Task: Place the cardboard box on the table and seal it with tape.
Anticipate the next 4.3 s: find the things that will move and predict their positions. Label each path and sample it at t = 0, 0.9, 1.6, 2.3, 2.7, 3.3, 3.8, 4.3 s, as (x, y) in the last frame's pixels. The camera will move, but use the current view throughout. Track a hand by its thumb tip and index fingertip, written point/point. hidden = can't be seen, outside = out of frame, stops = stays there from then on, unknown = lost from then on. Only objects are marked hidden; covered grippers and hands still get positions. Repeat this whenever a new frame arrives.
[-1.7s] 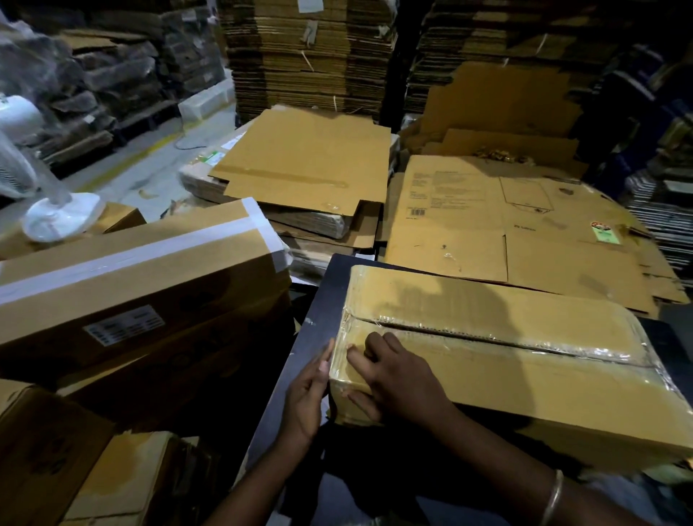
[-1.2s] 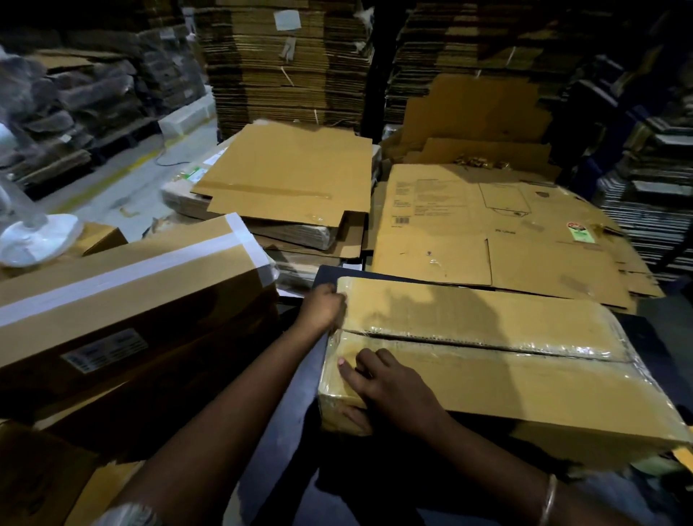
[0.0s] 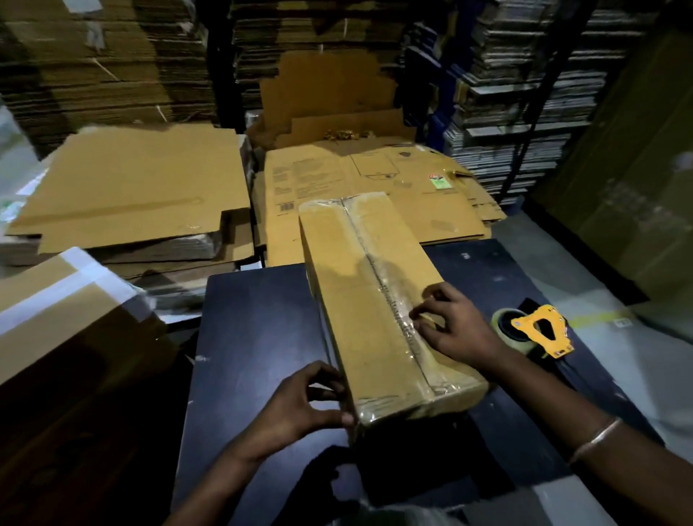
brown cardboard box with clear tape: (384, 306) (386, 304) (383, 309) (428, 285) (543, 220) (664, 253) (575, 361) (551, 386)
left hand: (357, 424)/(342, 385) (332, 377)/(324, 356) (376, 324)/(343, 310) (462, 300)/(414, 264) (589, 234)/(524, 199) outside/(655, 237) (607, 366)/(579, 350) (578, 415)/(555, 390)
right hand: (416, 321)/(412, 318) (416, 320)/(413, 315) (424, 324)/(416, 311) (468, 291)/(463, 260) (585, 232)/(583, 203) outside (614, 364)/(605, 349) (614, 412)/(588, 390)

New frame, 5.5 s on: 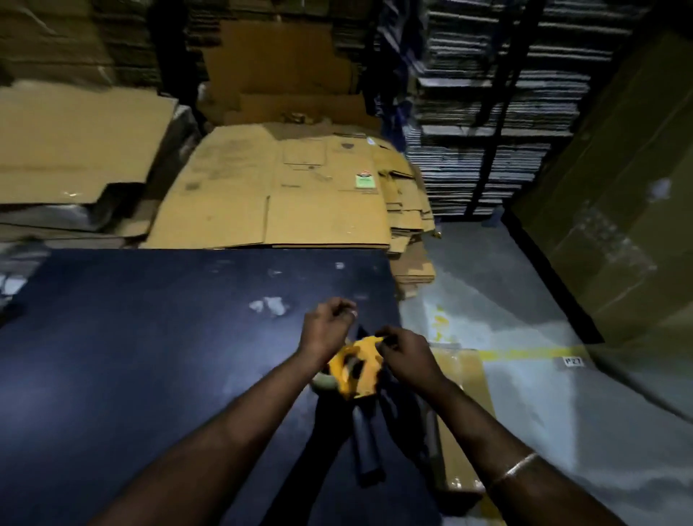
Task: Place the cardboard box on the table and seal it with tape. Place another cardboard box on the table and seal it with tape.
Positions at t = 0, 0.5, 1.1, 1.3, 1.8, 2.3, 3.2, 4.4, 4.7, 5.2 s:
long cardboard box with white tape: outside outside outside outside outside outside outside (138, 364) (143, 364) (145, 370)
yellow tape dispenser with clear tape roll: (353, 369) (293, 361) stops
left hand: (351, 315)/(355, 311) (72, 354)/(73, 344) outside outside outside outside outside (80, 349)/(51, 357) (87, 351)/(58, 350) (96, 343)/(75, 322)
right hand: (378, 347)/(374, 337) (119, 367)/(118, 360) outside outside outside outside outside (189, 290)/(206, 278) (199, 310)/(216, 295) (217, 317)/(234, 311)

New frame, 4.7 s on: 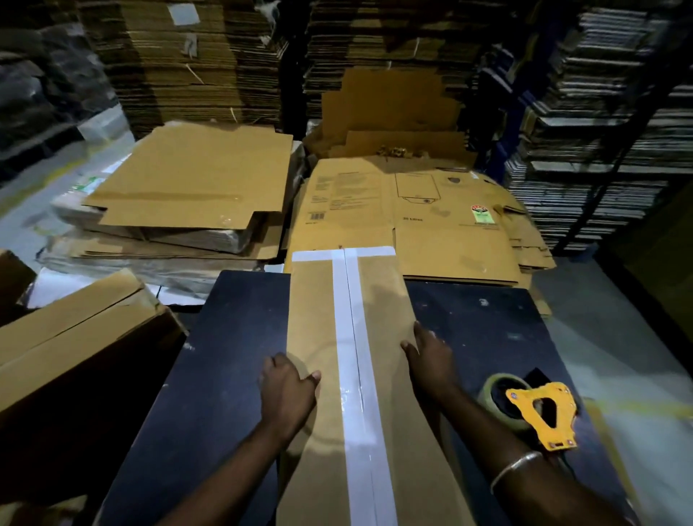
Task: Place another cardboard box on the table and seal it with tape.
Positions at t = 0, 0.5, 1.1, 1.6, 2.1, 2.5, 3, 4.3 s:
long cardboard box with white tape: (357, 390) (364, 396) (371, 396) (372, 398) (365, 369) (355, 349) (355, 349) (359, 323)
yellow tape dispenser with clear tape roll: (533, 410) (533, 410) (539, 410) (523, 377) (435, 276) (398, 292) (414, 298) (374, 247)
left hand: (318, 373)/(290, 370) (317, 366)/(296, 344) (393, 384)/(376, 344) (395, 388)/(377, 348) (380, 377)/(377, 348) (355, 335)/(361, 338) (369, 298)/(378, 325) (363, 245)/(365, 246)
right hand: (405, 343)/(412, 329) (425, 351)/(433, 346) (539, 437)/(545, 463) (513, 409)/(518, 431) (428, 313)/(411, 338) (405, 333)/(381, 356) (421, 337)/(390, 357) (376, 294)/(369, 327)

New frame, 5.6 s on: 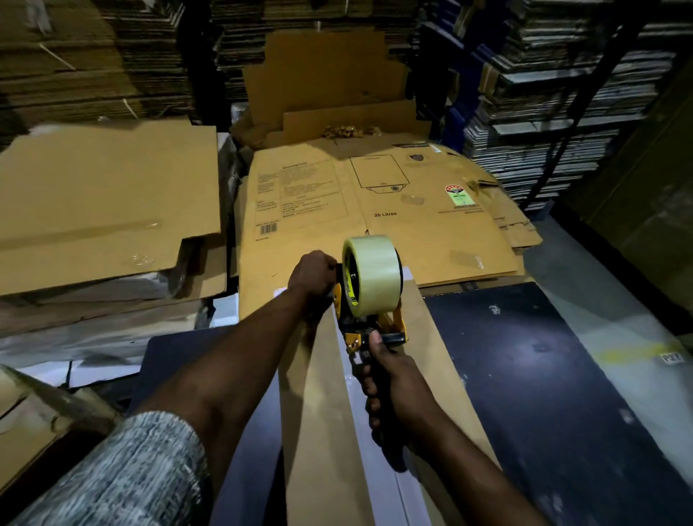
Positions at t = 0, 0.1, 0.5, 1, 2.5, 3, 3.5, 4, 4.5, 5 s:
long cardboard box with white tape: (368, 407) (369, 407) (378, 429) (378, 458) (381, 404) (387, 421) (385, 389) (394, 388) (391, 358) (392, 345)
yellow tape dispenser with clear tape roll: (369, 298) (368, 298) (382, 352) (384, 373) (400, 363) (439, 448) (426, 397) (472, 505) (452, 444) (504, 495)
left hand: (331, 274)/(333, 275) (328, 277)/(336, 279) (344, 275)/(336, 289) (347, 346)/(364, 322) (359, 322)/(368, 295) (384, 365)/(398, 345) (371, 356)/(380, 335) (386, 345)/(393, 312) (401, 370)/(405, 343) (399, 348)/(412, 321)
right hand: (368, 333)/(369, 375) (368, 333)/(366, 374) (384, 404)/(384, 450) (390, 428)/(396, 479) (410, 412)/(420, 464) (457, 524)/outside (438, 449)/(456, 521) outside (473, 518)/outside outside

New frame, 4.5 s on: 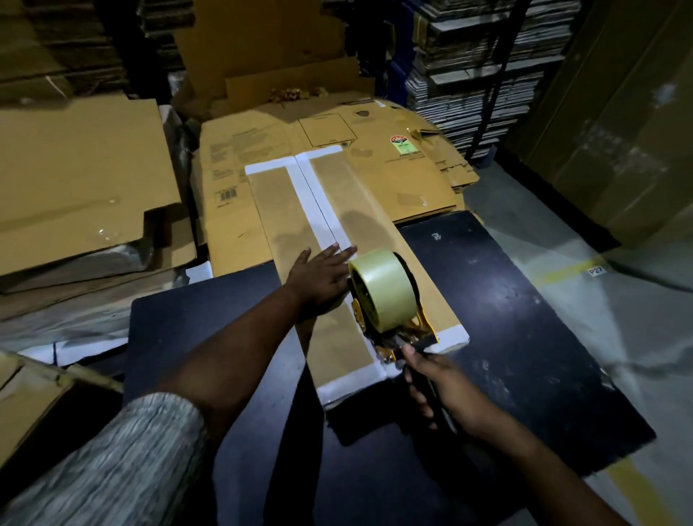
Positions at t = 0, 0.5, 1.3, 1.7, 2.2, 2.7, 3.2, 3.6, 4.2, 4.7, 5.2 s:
long cardboard box with white tape: (339, 260) (338, 251) (341, 252) (345, 256) (347, 252) (349, 250) (350, 251) stops
yellow tape dispenser with clear tape roll: (387, 307) (424, 333) (444, 386) (458, 419) (474, 437) (460, 430) (455, 414) (456, 404) (480, 395) (465, 424) (476, 445)
left hand: (353, 277)/(358, 263) (352, 265)/(361, 243) (384, 309)/(390, 284) (376, 311)/(400, 298) (409, 356)/(421, 350) (408, 360)/(419, 348) (403, 365)/(409, 362) (406, 365)/(407, 365) (413, 368)/(417, 364) (399, 369)/(417, 356) (414, 368)/(415, 364)
right hand: (402, 345)/(407, 378) (443, 381)/(437, 408) (469, 449)/(465, 469) (478, 479)/(462, 466) (515, 523)/(480, 479) (490, 510)/(462, 465) (471, 467)/(457, 463) (472, 455)/(459, 468) (499, 446)/(477, 470) (498, 475)/(470, 442) (499, 509)/(490, 511)

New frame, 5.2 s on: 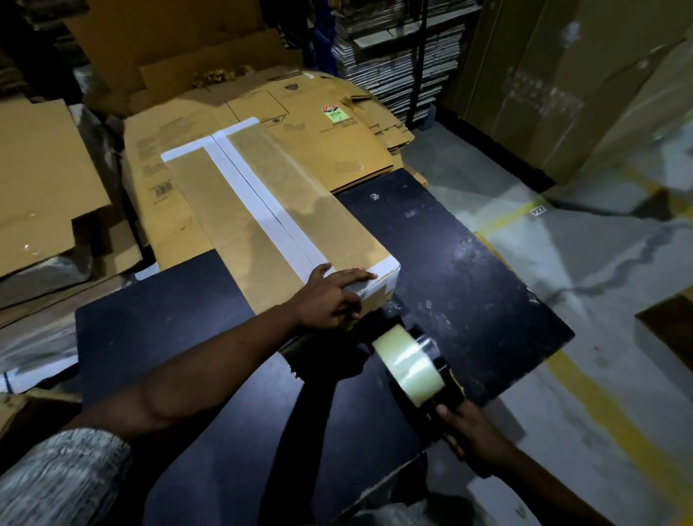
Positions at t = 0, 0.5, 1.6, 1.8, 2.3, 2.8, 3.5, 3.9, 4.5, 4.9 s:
long cardboard box with white tape: (273, 220) (276, 221) (288, 284) (275, 289) (269, 282) (292, 264) (341, 236) (322, 247) (310, 256) (310, 262)
yellow tape dispenser with clear tape roll: (415, 369) (440, 321) (310, 259) (289, 265) (282, 266) (280, 270) (243, 301) (215, 300) (201, 322) (205, 329)
left hand: (355, 316)/(358, 312) (360, 302)/(360, 260) (292, 381)/(313, 360) (276, 388)/(294, 366) (195, 403)/(172, 355) (218, 370)/(193, 390) (221, 324)/(191, 335) (186, 334)/(223, 357) (202, 338)/(206, 337) (217, 321)/(214, 314)
right hand: (433, 413)/(434, 421) (459, 368)/(444, 387) (330, 315)/(330, 339) (303, 313)/(309, 341) (296, 311)/(302, 347) (301, 316)/(300, 349) (272, 339)/(291, 368) (250, 344)/(273, 361) (231, 363)/(268, 383) (238, 365)/(269, 387)

